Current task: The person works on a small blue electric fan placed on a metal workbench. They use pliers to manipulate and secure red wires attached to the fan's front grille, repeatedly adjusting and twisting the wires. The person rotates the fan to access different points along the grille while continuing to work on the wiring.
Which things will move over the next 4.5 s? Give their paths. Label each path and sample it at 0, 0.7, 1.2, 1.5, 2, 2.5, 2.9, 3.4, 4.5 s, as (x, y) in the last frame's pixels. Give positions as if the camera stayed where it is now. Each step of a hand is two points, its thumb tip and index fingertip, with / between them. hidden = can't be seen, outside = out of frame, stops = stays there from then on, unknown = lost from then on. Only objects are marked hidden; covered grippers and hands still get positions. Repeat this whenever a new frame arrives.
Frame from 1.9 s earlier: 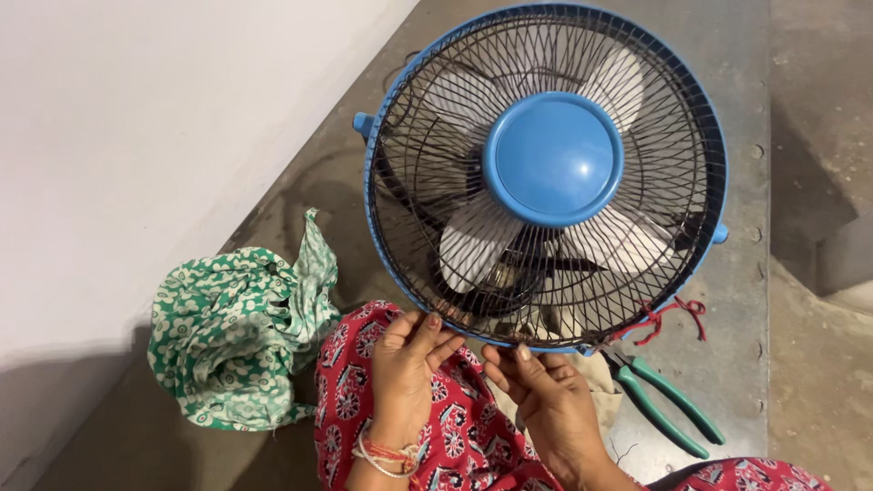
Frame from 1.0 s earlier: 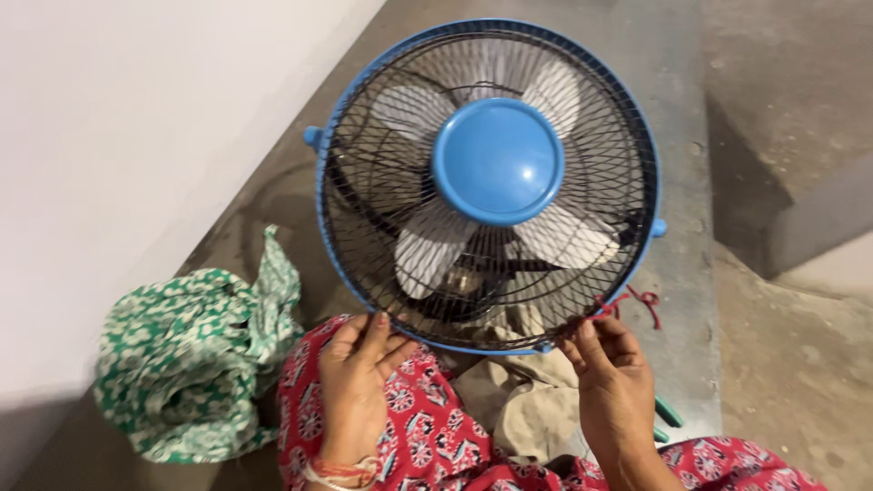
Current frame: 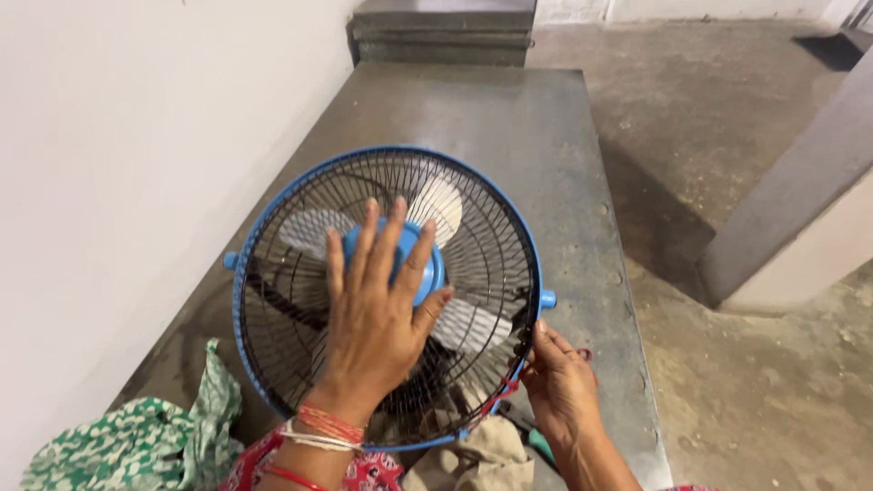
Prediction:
blue electric fan with black grille: (387, 297) (390, 274) (391, 273) (394, 283) (392, 280) (382, 276) (396, 274) (398, 273) (409, 268)
left hand: (448, 288)/(428, 220) (449, 313)/(448, 259) (441, 303)/(431, 247) (378, 125)/(358, 92) (382, 135)/(369, 137) (359, 143)/(359, 131) (304, 154)/(313, 154) (293, 174)/(298, 155) (279, 182)/(292, 160)
right hand: (541, 328)/(528, 327) (548, 269)/(547, 256) (531, 238)/(518, 233) (534, 245)/(520, 240) (533, 224)/(520, 221) (439, 240)/(438, 202) (397, 248)/(416, 194) (333, 225)/(344, 145) (408, 143)/(392, 120)

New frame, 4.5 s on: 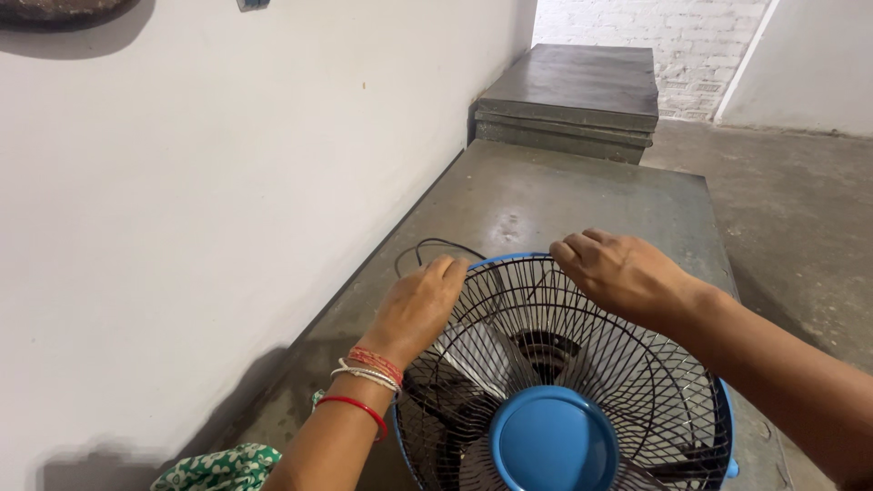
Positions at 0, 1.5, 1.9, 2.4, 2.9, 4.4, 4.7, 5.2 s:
blue electric fan with black grille: (559, 396) (549, 397) (544, 398) (558, 422) (550, 400) (548, 392) (549, 394) (550, 407)
left hand: (443, 284)/(458, 265) (448, 280)/(454, 271) (455, 288)/(455, 275) (438, 284)/(457, 288) (425, 264)/(437, 271) (439, 332)/(437, 302) (431, 330)/(430, 310) (428, 339)/(423, 324)
right hand: (573, 269)/(559, 244) (649, 291)/(647, 284) (637, 282)/(635, 286) (537, 456)/(576, 345) outside/(789, 461) (720, 451)/(684, 425) (696, 431)/(696, 414) (561, 284)/(558, 252)

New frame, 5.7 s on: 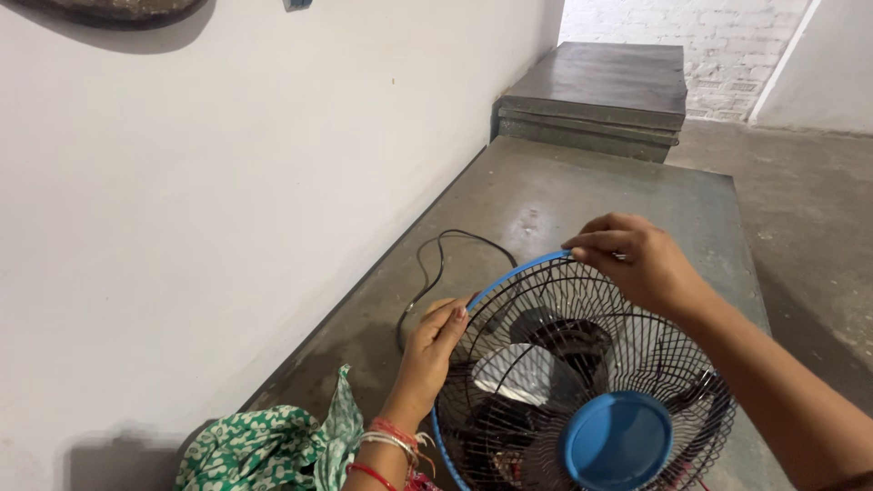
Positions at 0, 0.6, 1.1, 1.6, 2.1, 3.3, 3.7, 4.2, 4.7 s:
blue electric fan with black grille: (581, 382) (585, 385) (585, 382) (595, 388) (604, 381) (581, 387) (575, 394) (580, 396) (580, 400)
short thin tie wire: hidden hidden hidden hidden hidden (589, 336) (581, 322) (630, 274) (582, 260)
left hand: (463, 311)/(474, 300) (525, 299)/(502, 284) (535, 360)/(498, 291) (542, 390)/(512, 294) (546, 396)/(518, 291) (542, 393)/(506, 283) (527, 315)/(513, 296) (551, 352)/(519, 292) (572, 383)/(534, 282)
right hand: (577, 253)/(573, 246) (575, 279)/(578, 241) outside/(567, 437) outside outside (596, 353)/(595, 351) (580, 328)/(579, 330) (635, 286)/(652, 282) (592, 264)/(604, 262)

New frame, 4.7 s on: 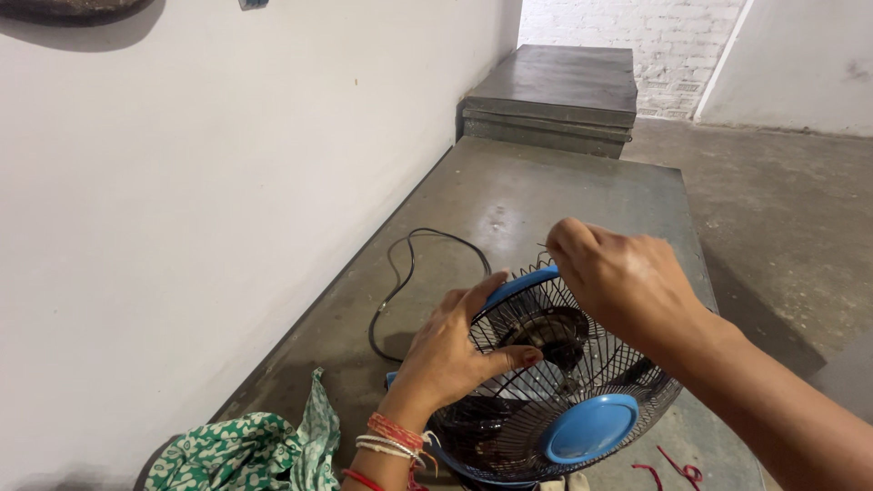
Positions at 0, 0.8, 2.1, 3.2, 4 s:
short thin tie wire: (544, 247) (502, 223) (489, 243) (536, 255) (528, 255)
left hand: (540, 366)/(500, 271) (513, 312)/(494, 268) (492, 254)/(490, 258) (511, 253)/(506, 254) (504, 261)/(504, 266)
right hand: (553, 250)/(565, 248) (509, 223)/(521, 216) (494, 223)/(501, 212) (573, 266)/(558, 262) (543, 216)/(539, 215)

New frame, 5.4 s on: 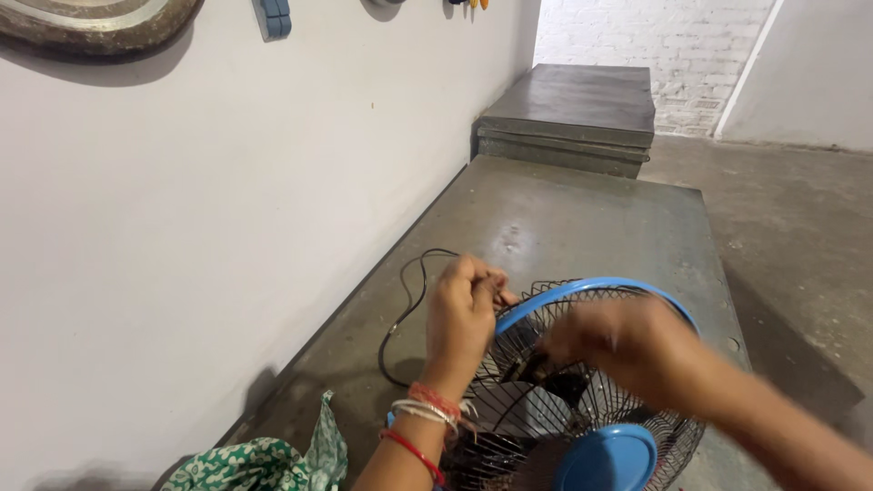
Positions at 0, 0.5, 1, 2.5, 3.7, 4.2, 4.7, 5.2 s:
short thin tie wire: hidden (531, 275) (497, 274) (522, 295) (531, 285) (514, 281) (507, 291) (500, 290)
left hand: (495, 272)/(498, 284) (505, 271)/(508, 281) (514, 285)/(506, 274) (508, 276)/(515, 273) (530, 289)/(531, 284) (513, 275)/(518, 277) (497, 270)/(496, 279) (497, 259)/(498, 263)
right hand: (573, 355)/(558, 350) (529, 228)/(531, 231) (477, 267)/(478, 262) (542, 323)/(534, 322) (511, 266)/(507, 269) (528, 280)/(523, 270) (547, 312)/(539, 311) (529, 302)/(529, 302)

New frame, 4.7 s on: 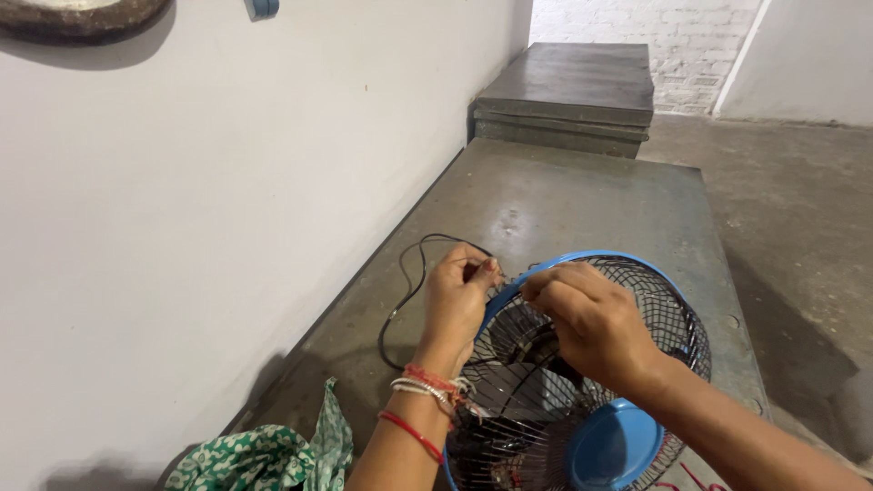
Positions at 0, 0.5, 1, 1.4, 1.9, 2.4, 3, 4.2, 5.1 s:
blue electric fan with black grille: (576, 379) (567, 378) (574, 371) (568, 377) (556, 378) (564, 377) (570, 387) (578, 387) (565, 396)
short thin tie wire: (506, 280) (499, 279) (520, 287) (507, 264) (492, 235) (484, 261) (503, 275) hidden (498, 291)
left hand: (495, 260)/(494, 268) (496, 248)/(497, 252) (489, 251)/(492, 263) (536, 330)/(535, 323) (489, 307)/(506, 286) (452, 312)/(447, 292) (507, 264)/(507, 268) (529, 310)/(527, 311) (489, 273)/(491, 282)
right hand: (547, 300)/(539, 299) (529, 291)/(529, 290) (554, 277)/(564, 284) (508, 245)/(521, 244) (498, 243)/(489, 230) (495, 329)/(492, 277) (504, 315)/(494, 302) (496, 249)/(488, 232) (532, 290)/(526, 261)

